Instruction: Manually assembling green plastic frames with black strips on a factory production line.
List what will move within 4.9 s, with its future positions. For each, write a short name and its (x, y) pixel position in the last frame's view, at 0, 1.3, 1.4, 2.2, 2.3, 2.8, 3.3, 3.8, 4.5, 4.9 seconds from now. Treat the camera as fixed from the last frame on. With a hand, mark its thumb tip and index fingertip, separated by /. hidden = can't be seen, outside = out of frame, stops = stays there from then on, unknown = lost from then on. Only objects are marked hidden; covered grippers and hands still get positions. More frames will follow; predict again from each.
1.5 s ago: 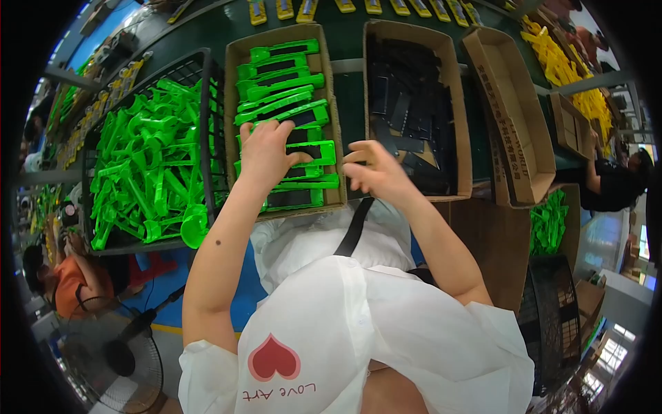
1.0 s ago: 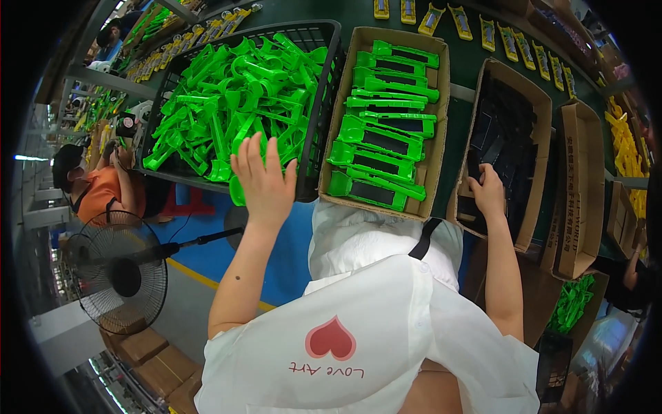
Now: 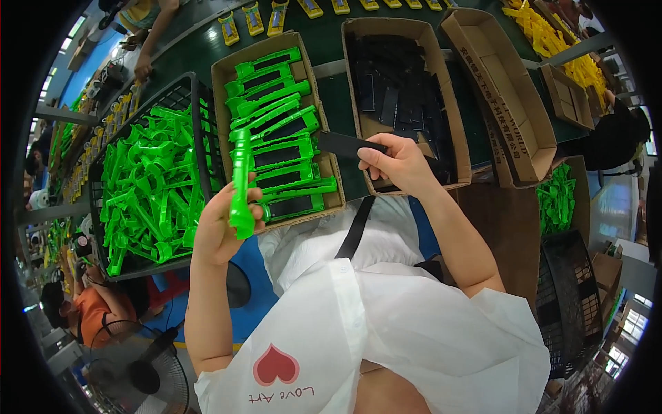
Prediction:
green plastic frame: (242, 181) (290, 148) (300, 149) (307, 194) (309, 192) (316, 196) (325, 185) (277, 110) (268, 109) (268, 109)
black strip: (352, 146) (325, 163) (328, 166) (317, 189) (315, 189) (317, 193) (332, 183) (281, 108) (273, 110) (273, 110)
green plastic frame: hidden hidden hidden hidden hidden hidden hidden hidden (179, 196) (185, 183)
black strip: hidden hidden hidden hidden hidden hidden hidden (389, 142) (372, 136) (338, 148)
left hand: (233, 192)/(248, 178) (276, 185)/(295, 179) (282, 185)/(302, 179) (286, 200)/(290, 196) (286, 198)/(291, 194) (293, 207)/(293, 197) (325, 185)/(305, 192) (279, 126)/(274, 105) (199, 215)/(192, 212) (181, 198)/(172, 173)
right hand: (360, 153)/(360, 154) (362, 153)/(357, 153) (348, 153)/(344, 156) (344, 181)/(363, 192) (341, 179)/(359, 191) (340, 181)/(359, 179) (324, 191)/(343, 170) (398, 149)/(395, 136) (374, 130)/(374, 128) (359, 137)/(355, 128)

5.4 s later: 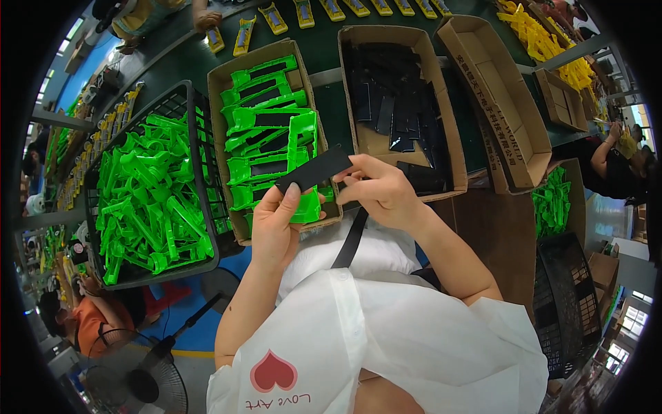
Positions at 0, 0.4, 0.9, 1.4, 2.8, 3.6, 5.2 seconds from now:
green plastic frame: (303, 166) (294, 164) (297, 167) (317, 194) (338, 201) (316, 205) (281, 145)
black strip: (313, 172) (311, 186) (332, 182) (329, 188) (336, 199) (323, 201) (287, 146)
left hand: (292, 187)/(305, 181) (288, 198)/(294, 185) (285, 196)/(278, 169) (289, 200)/(293, 192) (311, 217)/(310, 210) (292, 209)/(295, 203) (281, 140)/(258, 117)
right hand: (353, 185)/(343, 185) (339, 180)/(340, 173) (356, 180)/(362, 185) (351, 182)/(358, 187) (355, 185)/(364, 196) (341, 196)/(352, 200) (400, 113)/(418, 114)

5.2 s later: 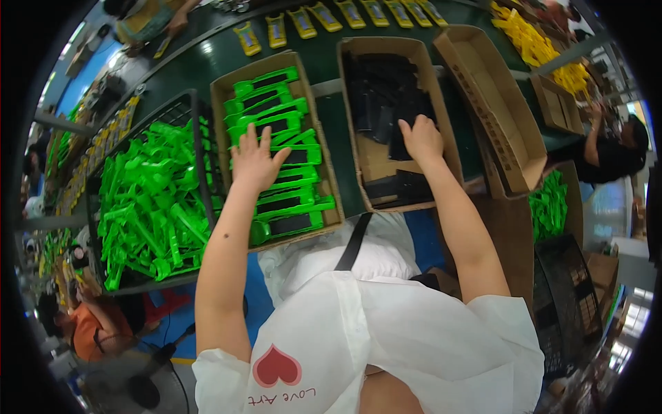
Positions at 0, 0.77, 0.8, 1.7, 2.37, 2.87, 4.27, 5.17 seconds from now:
green plastic frame: hidden (135, 176) (128, 169) (320, 210) (322, 210) (322, 209) (266, 139) (266, 139)
black strip: (399, 140) (407, 139) (409, 139) (337, 206) (324, 208) (324, 208) (270, 140) (270, 140)
green plastic frame: hidden hidden hidden hidden hidden hidden (201, 226) (289, 174)
black strip: hidden hidden hidden hidden hidden hidden (404, 144) (323, 197)
left hand: (287, 149)/(265, 126) (152, 181)/(147, 186) (141, 183)/(137, 187) (294, 213)/(300, 205) (295, 217)/(301, 207) (314, 213)/(303, 213) (229, 253)/(207, 250) (266, 218)/(284, 205)
right hand: (401, 124)/(419, 126) (412, 149)/(419, 140) (412, 150)/(416, 142) (357, 201)/(361, 208) (352, 192)/(374, 182) (343, 201)/(365, 195) (401, 146)/(405, 151) (332, 204)/(338, 203)

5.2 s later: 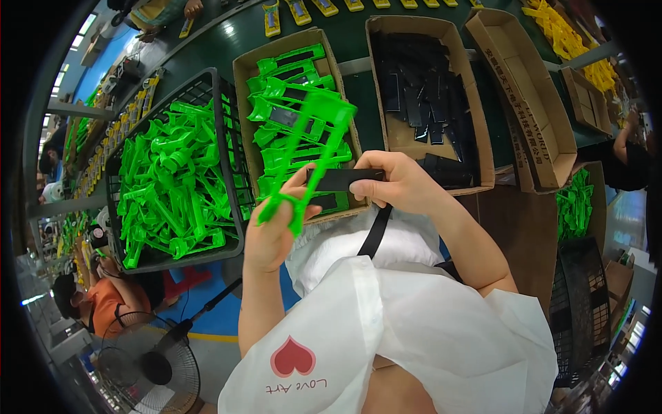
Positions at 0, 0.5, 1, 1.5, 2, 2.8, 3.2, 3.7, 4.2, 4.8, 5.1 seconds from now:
green plastic frame: (308, 155) (354, 161) (318, 194) (324, 200) (336, 198) (283, 122) (297, 98) (294, 123) (280, 110) stops
black strip: (344, 180) (364, 173) (346, 188) (336, 193) (338, 196) (290, 122) (305, 98) (300, 124) (283, 109) stops
green plastic frame: hidden hidden hidden hidden hidden hidden hidden hidden hidden (160, 161) (184, 186)
black strip: hidden hidden hidden hidden hidden hidden hidden (407, 109) (436, 126) (440, 146) (440, 152)
left hand: (284, 202)/(303, 188) (322, 199)/(318, 173) (294, 205)/(299, 192) (307, 206)/(311, 198) (330, 205)/(307, 209) (289, 126)/(276, 105) (281, 101)/(292, 81) (304, 144)/(283, 109) (214, 187)/(208, 177) (187, 176)/(193, 154) (214, 216)/(221, 184)
right hand: (353, 187)/(360, 186) (359, 172)/(359, 183) (366, 181)/(371, 187) (351, 183)/(370, 182) (350, 188)/(370, 178) (408, 159)/(415, 156) (418, 172)/(424, 172) (410, 128)/(421, 124) (442, 127)/(449, 132) (443, 146)/(446, 144) (444, 150)/(447, 149)

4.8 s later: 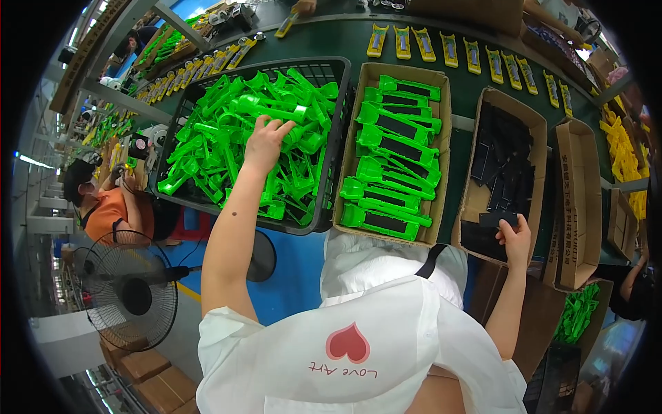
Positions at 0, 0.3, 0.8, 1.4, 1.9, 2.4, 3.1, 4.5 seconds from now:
green plastic frame: (271, 110) (297, 146) (315, 177) (315, 177) (315, 177) (315, 177) (315, 177) hidden
green plastic frame: hidden hidden (300, 116) (378, 145) (431, 232) (428, 228) (439, 221) (397, 146)
black strip: (499, 219) (496, 224) (499, 228) (469, 218) (445, 235) (436, 227) (445, 222) (402, 148)
left hand: (275, 138)/(292, 122) (290, 186)/(313, 162) (314, 131)/(292, 121) (358, 182)/(359, 170) (408, 226)/(414, 222) (406, 224)/(411, 218) (425, 219)/(418, 214) (280, 130)/(281, 125)
right hand: (501, 220)/(504, 220) (499, 224)/(502, 224) (504, 224)/(503, 230) (478, 226)/(476, 234) (456, 240)/(457, 248) (448, 229)/(467, 232) (433, 227)/(453, 217) (507, 182)/(515, 191)

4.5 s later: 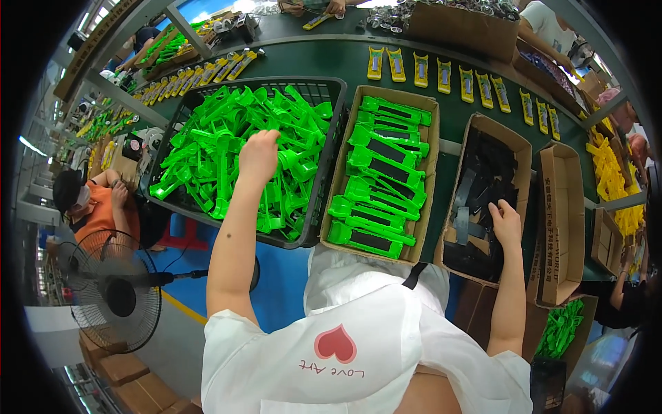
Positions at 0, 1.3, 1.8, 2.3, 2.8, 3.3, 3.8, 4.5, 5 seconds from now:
green plastic frame: hidden (394, 228) (396, 234) (399, 238) (401, 240) (416, 243) (406, 242) (381, 233) (374, 225)
black strip: (490, 205) (425, 240) (408, 237) (411, 238) (407, 239) (420, 243) (416, 245) (387, 235) (376, 226)
left hand: (275, 145)/(276, 140) (372, 225)/(377, 219) (377, 229)/(380, 227) (378, 231)/(382, 229) (377, 233)/(382, 230) (403, 244)/(400, 235) (369, 248)/(377, 215) (370, 243)/(377, 218) (347, 197)/(351, 183)
right hand: (491, 205)/(498, 214) (439, 240)/(438, 246) (418, 239)/(422, 249) (425, 241)/(429, 249) (421, 238)/(439, 240) (414, 243)/(432, 236) (428, 269)/(441, 251) (481, 221)/(488, 220) (496, 225)/(496, 227)

